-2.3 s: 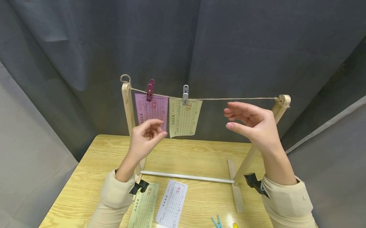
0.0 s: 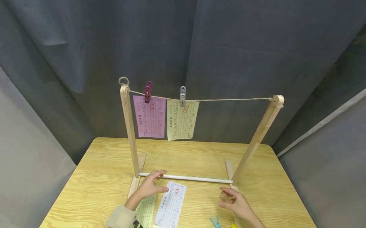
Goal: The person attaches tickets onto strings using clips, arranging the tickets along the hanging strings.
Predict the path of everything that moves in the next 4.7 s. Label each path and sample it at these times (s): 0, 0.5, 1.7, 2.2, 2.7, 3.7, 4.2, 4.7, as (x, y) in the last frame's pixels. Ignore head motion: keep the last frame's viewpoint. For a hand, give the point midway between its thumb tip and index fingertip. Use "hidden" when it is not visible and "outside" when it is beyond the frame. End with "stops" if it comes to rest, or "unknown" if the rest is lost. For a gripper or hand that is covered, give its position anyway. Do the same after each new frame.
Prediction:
white paper ticket: (171, 206) (171, 206) (171, 206) (171, 206) (171, 207) (174, 210) (178, 212) (177, 212)
blue clip: (217, 224) (217, 224) (217, 224) (217, 221) (219, 220) (220, 216) (221, 214) (222, 212)
left hand: (174, 178) (176, 183) (177, 184) (176, 186) (176, 187) (176, 187) (180, 194) (179, 194)
right hand: (224, 193) (222, 203) (216, 217) (217, 217) (219, 217) (221, 206) (223, 203) (224, 203)

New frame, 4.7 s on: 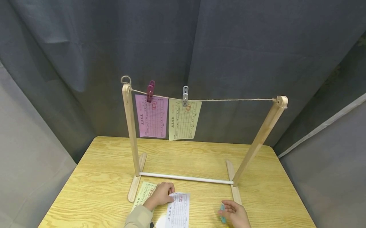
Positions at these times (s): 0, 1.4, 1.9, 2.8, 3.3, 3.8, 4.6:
white paper ticket: (178, 213) (185, 202) (187, 194) (193, 181) (196, 170) (201, 158) (203, 140)
blue clip: (223, 213) (225, 202) (227, 196) (232, 182) (234, 173) (238, 161) (244, 139)
left hand: (179, 194) (185, 184) (186, 179) (190, 166) (191, 156) (194, 144) (195, 128)
right hand: (225, 204) (228, 193) (230, 187) (235, 176) (238, 168) (242, 158) (248, 137)

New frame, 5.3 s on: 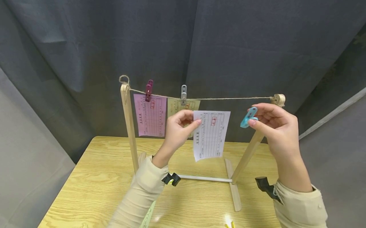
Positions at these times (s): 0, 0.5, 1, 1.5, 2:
white paper ticket: (210, 135) (214, 130) (215, 127) stops
blue clip: (249, 118) (248, 100) (233, 90) (225, 88) (221, 91)
left hand: (203, 119) (207, 114) (208, 111) stops
right hand: (254, 114) (252, 98) (240, 88) (232, 87) (228, 85)

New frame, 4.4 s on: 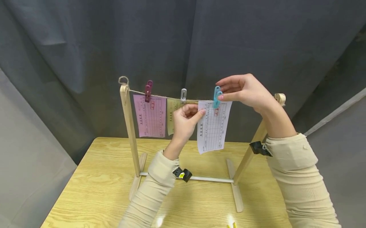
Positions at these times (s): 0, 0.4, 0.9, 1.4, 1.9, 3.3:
left hand: (207, 110) (208, 110) (205, 111) (199, 117) (189, 126) (159, 166)
right hand: (222, 92) (227, 85) (242, 90) (252, 111) (256, 129) (248, 177)

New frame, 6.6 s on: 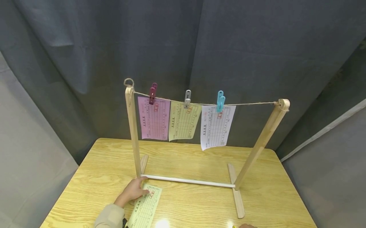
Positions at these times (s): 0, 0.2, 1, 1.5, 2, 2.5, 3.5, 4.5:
green paper ticket: (145, 207) (145, 207) (146, 206) (147, 207) (148, 207) (150, 205) (165, 195) (188, 187)
yellow clip: hidden hidden (235, 217) (237, 215) (241, 213) (243, 209) (248, 199) (257, 176)
left hand: (155, 182) (155, 185) (153, 189) (151, 190) (152, 188) (154, 185) (166, 183) (186, 175)

